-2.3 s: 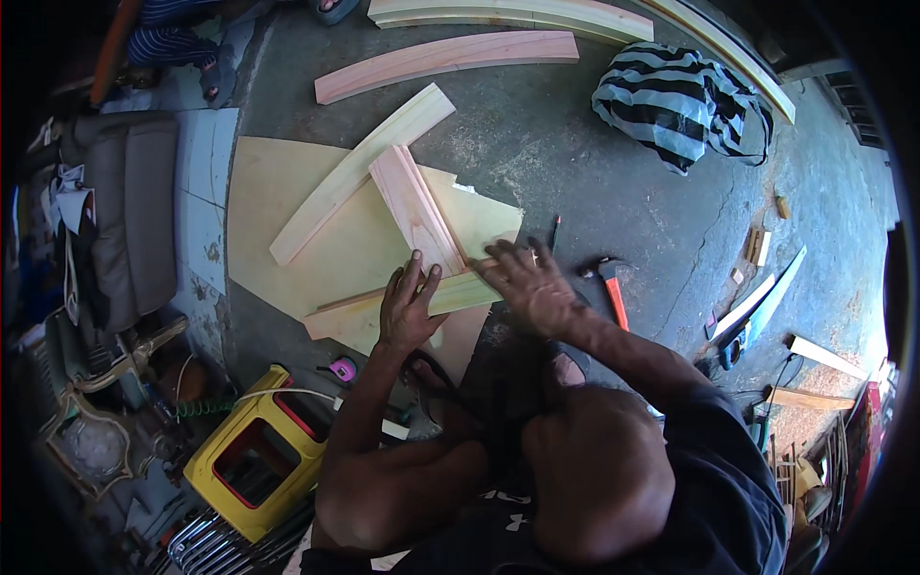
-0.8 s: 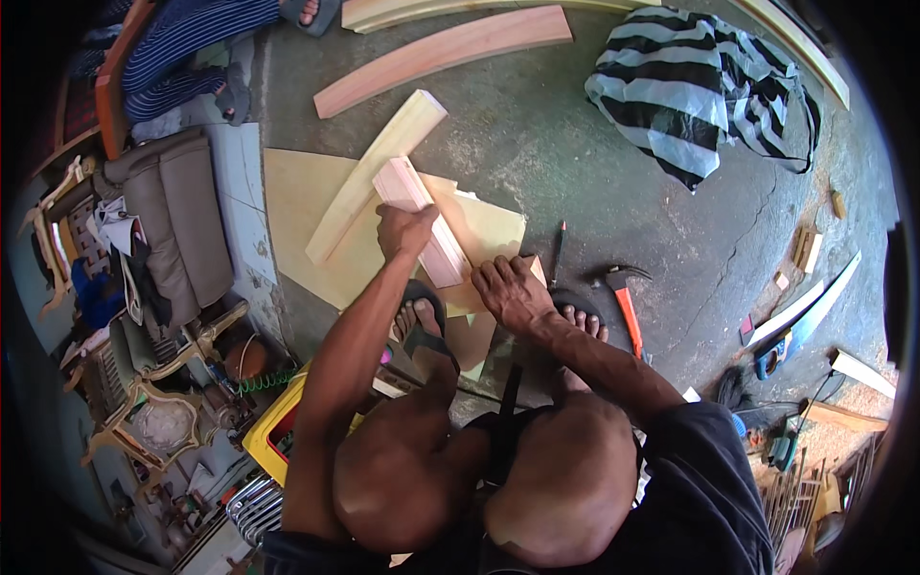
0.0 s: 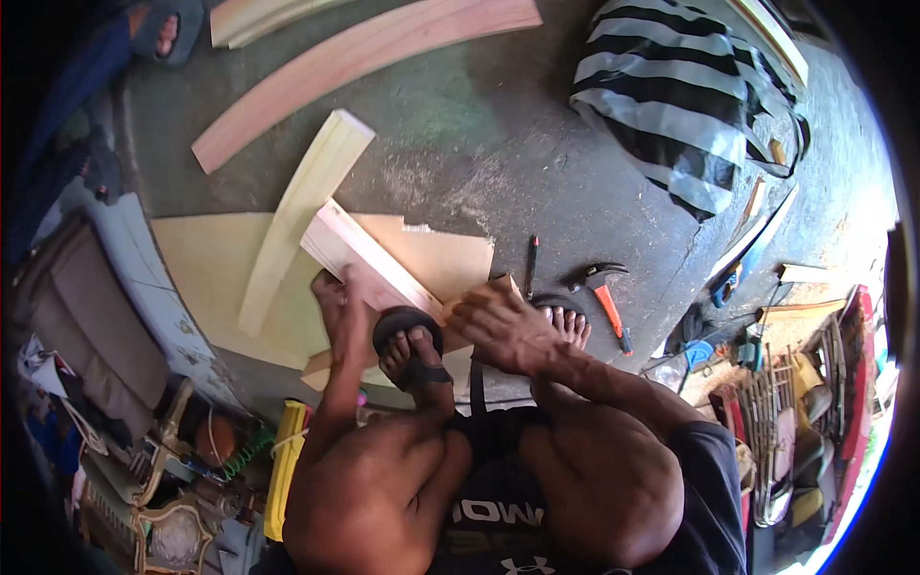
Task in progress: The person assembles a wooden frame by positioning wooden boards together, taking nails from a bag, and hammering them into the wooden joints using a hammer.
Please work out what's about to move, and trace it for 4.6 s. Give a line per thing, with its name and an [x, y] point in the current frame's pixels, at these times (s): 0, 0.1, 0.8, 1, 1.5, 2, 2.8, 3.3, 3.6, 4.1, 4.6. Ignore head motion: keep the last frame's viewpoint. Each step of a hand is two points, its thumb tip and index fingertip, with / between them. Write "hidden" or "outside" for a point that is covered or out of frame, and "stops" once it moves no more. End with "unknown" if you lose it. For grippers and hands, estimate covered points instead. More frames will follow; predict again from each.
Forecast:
claw hammer with orange handle: [607, 299] [607, 299] [559, 305] [557, 308] [604, 290] [618, 284] stops
black and white striped plastic bag: [676, 103] [676, 103] [676, 103] [676, 103] [676, 103] [674, 93] [649, 81] [666, 67] [654, 73] [642, 78] [643, 80]
long tan wooden beam: [420, 335] [420, 335] [386, 324] [381, 321] [364, 323] [437, 333] stops
left hand: [337, 277]/[321, 279] [313, 310]/[310, 308] [397, 440]/[391, 414] [401, 438]/[398, 415] [388, 450]/[389, 432] [371, 371]/[373, 354] [595, 64]/[609, 51] [629, 59]/[653, 15] [613, 48]/[666, 51] [590, 48]/[624, 43] [586, 55]/[624, 48]
right hand: [474, 341]/[456, 315] [517, 326]/[511, 300] [565, 322]/[577, 292] [559, 328]/[573, 302] [596, 310]/[613, 289] [746, 166]/[742, 140] [653, 134]/[665, 122] [646, 103]/[654, 95] [634, 122]/[627, 109] [685, 93]/[691, 86] [675, 108]/[682, 86]

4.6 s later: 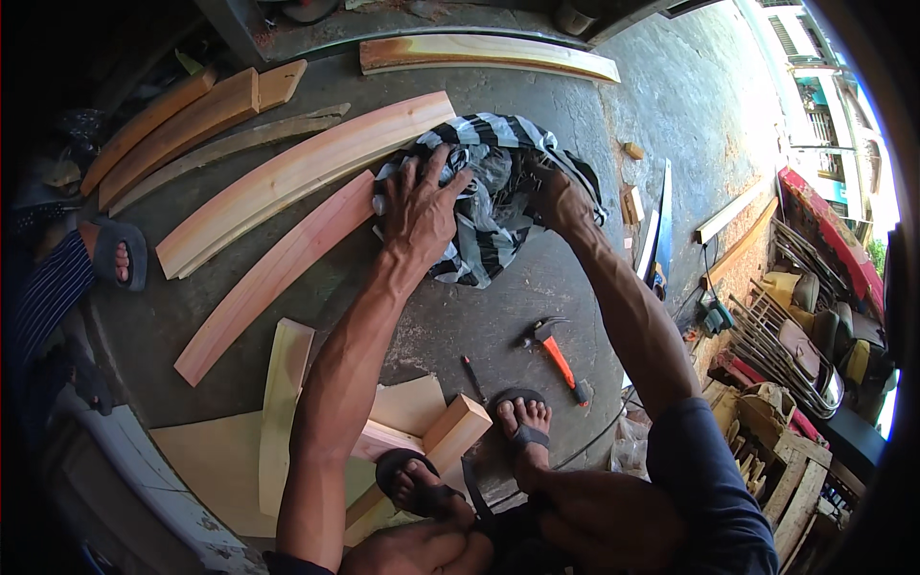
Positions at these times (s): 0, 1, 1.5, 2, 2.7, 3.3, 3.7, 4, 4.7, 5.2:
claw hammer with orange handle: [553, 352] [553, 352] [553, 352] [553, 352] [560, 348] [433, 386] [435, 383] [429, 410] [442, 365] [424, 328]
black and white striped plastic bag: [489, 190] [470, 272] stops
short pink wooden board: [379, 438] [379, 438] [379, 438] [379, 438] [379, 438] [379, 438] [379, 438] [379, 438] [379, 438] [342, 423]
thin metal nail: hidden [549, 186] [484, 267] [401, 312] [388, 418] [412, 433] [418, 430] [414, 437] stops
left hand: [439, 199]/[464, 174] [433, 261]/[441, 224] [472, 291]/[470, 261] [391, 312]/[397, 302] [397, 417]/[399, 421] [412, 435]/[412, 443] [418, 440]/[413, 443] [415, 443]/[410, 447] [355, 436]/[347, 420] [414, 433]/[396, 425]
right hand: [527, 191]/[525, 168] [556, 184]/[553, 174] [510, 248]/[505, 253] [556, 199]/[565, 177] [559, 360]/[570, 339] [466, 405]/[447, 379] [464, 408]/[446, 379] [465, 422]/[442, 398] [466, 388]/[453, 359] [454, 352]/[449, 314]

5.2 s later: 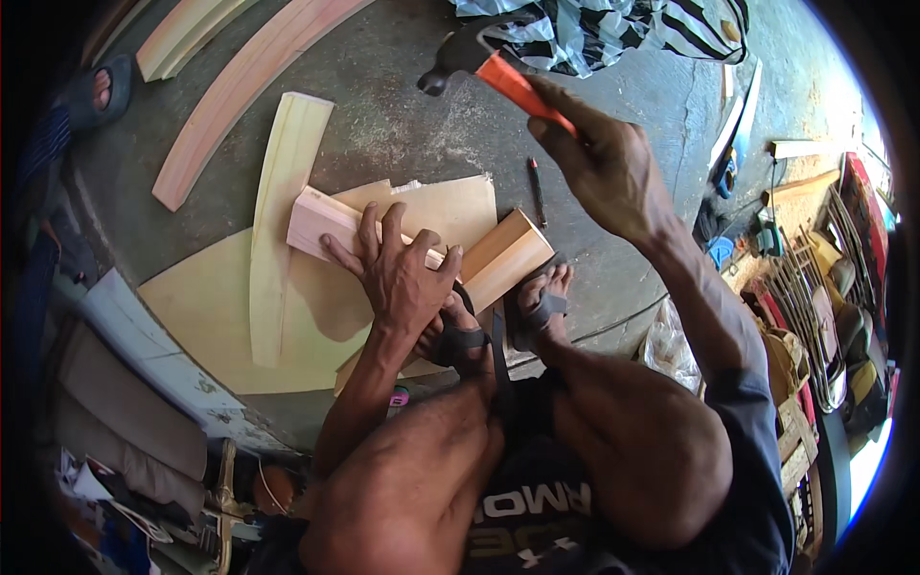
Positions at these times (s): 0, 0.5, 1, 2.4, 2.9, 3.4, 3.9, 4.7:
claw hammer with orange handle: [510, 83] [474, 187] [475, 182] [474, 201] [498, 165] [518, 118] [399, 82] [420, 89]
short pink wooden board: [359, 237] [355, 230] [363, 234] [375, 242] [365, 240] [358, 203] [363, 201] [455, 224]
thin metal nail: [450, 255] [450, 255] [450, 255] [450, 255] [447, 237] [415, 119] hidden hidden
left hand: [452, 256]/[430, 243] [443, 250]/[421, 242] [421, 249]/[397, 224] [322, 202]/[290, 199] [294, 211]/[261, 218] [347, 246]/[287, 241] [363, 257]/[308, 257] [440, 276]/[409, 248]
right hand: [542, 132]/[538, 87] [515, 209]/[491, 176] [519, 196]/[496, 165] [516, 220]/[495, 191] [535, 196]/[517, 156] [548, 174]/[539, 104] [417, 133]/[447, 116] [451, 136]/[448, 117]

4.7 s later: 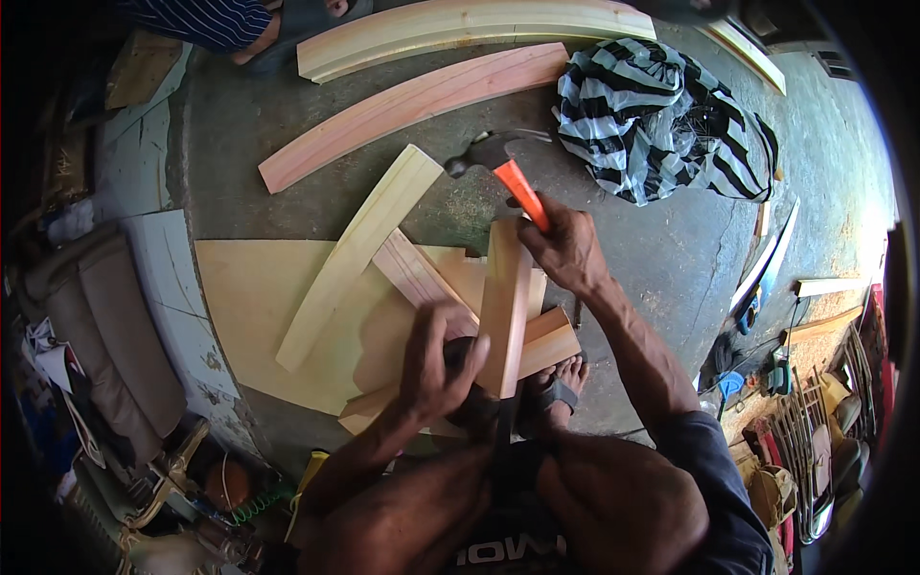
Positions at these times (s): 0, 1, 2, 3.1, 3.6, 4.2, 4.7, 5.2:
claw hammer with orange handle: [517, 185] [543, 219] [543, 216] [564, 270] [579, 261] [587, 269] [593, 300] [609, 332]
thin metal nail: hidden hidden [503, 210] [508, 221] [513, 224] [521, 226] [511, 231] [512, 220]
left hand: [484, 338]/[467, 308] [503, 250]/[505, 205] [504, 215]/[503, 208] [504, 231]/[519, 216] [509, 246]/[524, 230] [531, 273]/[513, 224] [515, 297]/[500, 250] [517, 291]/[508, 262]
right hand: [524, 230]/[525, 214] [515, 255]/[533, 249] [517, 250]/[538, 249] [574, 303]/[582, 278] [584, 292]/[592, 270] [595, 298]/[600, 277] [598, 318]/[599, 286] [583, 315]/[589, 287]

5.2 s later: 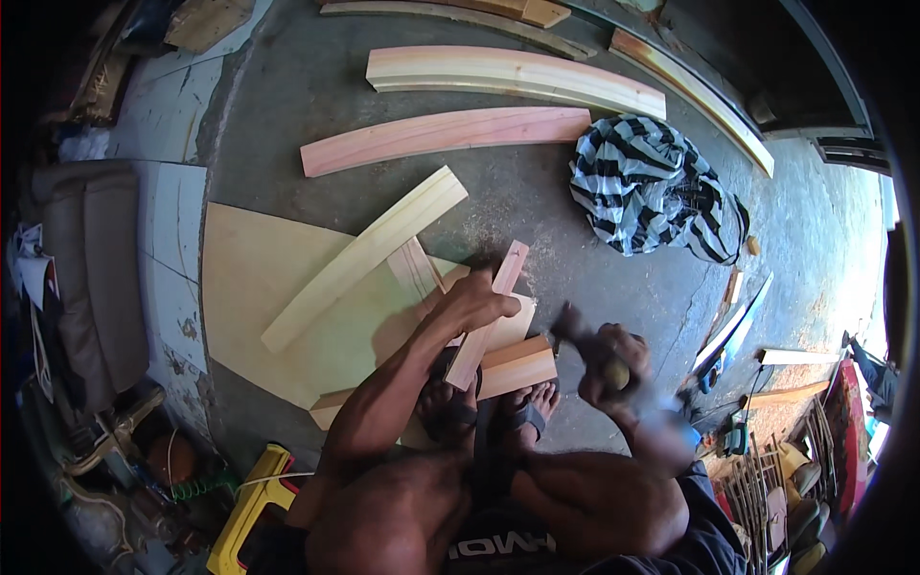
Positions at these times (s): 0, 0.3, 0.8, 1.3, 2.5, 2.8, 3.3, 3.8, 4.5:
claw hammer with orange handle: [592, 349] [616, 302] [622, 303] [576, 291] [481, 306] [491, 303] [491, 300] [502, 296] [520, 330]
short pink wooden board: [487, 315] [488, 310] [492, 309] [484, 317] [421, 294] [438, 296] stops
thin metal nail: [516, 253] [517, 251] [524, 250] hidden hidden hidden hidden [476, 343] [480, 346]
left hand: [513, 310]/[507, 287] [509, 305]/[497, 300] [516, 302]/[499, 295] [517, 307]/[498, 297] [435, 299]/[417, 279] [448, 311]/[420, 292] [437, 257]/[389, 217] [424, 259]/[398, 231] [427, 272]/[398, 239]
right hand: [572, 333]/[581, 308] [589, 327]/[596, 300] [597, 303]/[604, 296] [580, 316]/[587, 310] [477, 347]/[492, 332] [488, 340]/[499, 326] [490, 335]/[501, 323] [497, 326]/[502, 325] [545, 340]/[542, 328]

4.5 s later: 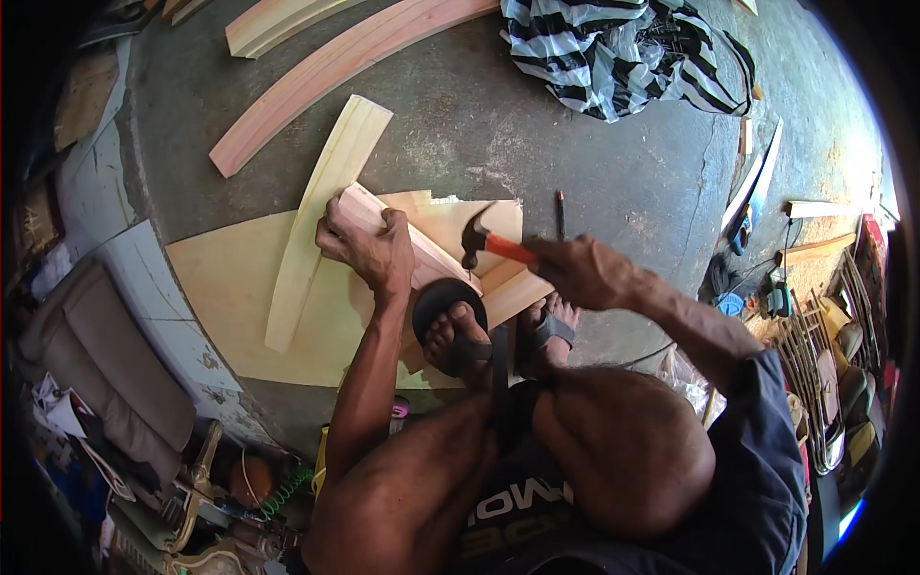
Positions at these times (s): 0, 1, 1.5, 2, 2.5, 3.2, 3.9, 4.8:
claw hammer with orange handle: [505, 247] [505, 231] [519, 249] [515, 201] [515, 278] [508, 237] [550, 158] [542, 235]
short pink wooden board: [405, 243] [405, 245] [405, 246] [403, 244] [408, 241] [407, 241] [405, 238] [386, 250]
left hand: [382, 215]/[335, 196] [383, 221]/[334, 201] [376, 215]/[327, 202] [382, 217]/[335, 197] [389, 225]/[341, 202] [384, 221]/[337, 200] [387, 217]/[339, 195] [399, 250]/[377, 238]
right hand: [538, 251]/[531, 235] [531, 263]/[527, 242] [544, 275]/[539, 256] [535, 248]/[533, 227] [546, 262]/[547, 247] [541, 223]/[534, 215] [550, 226]/[548, 214] [543, 266]/[555, 250]

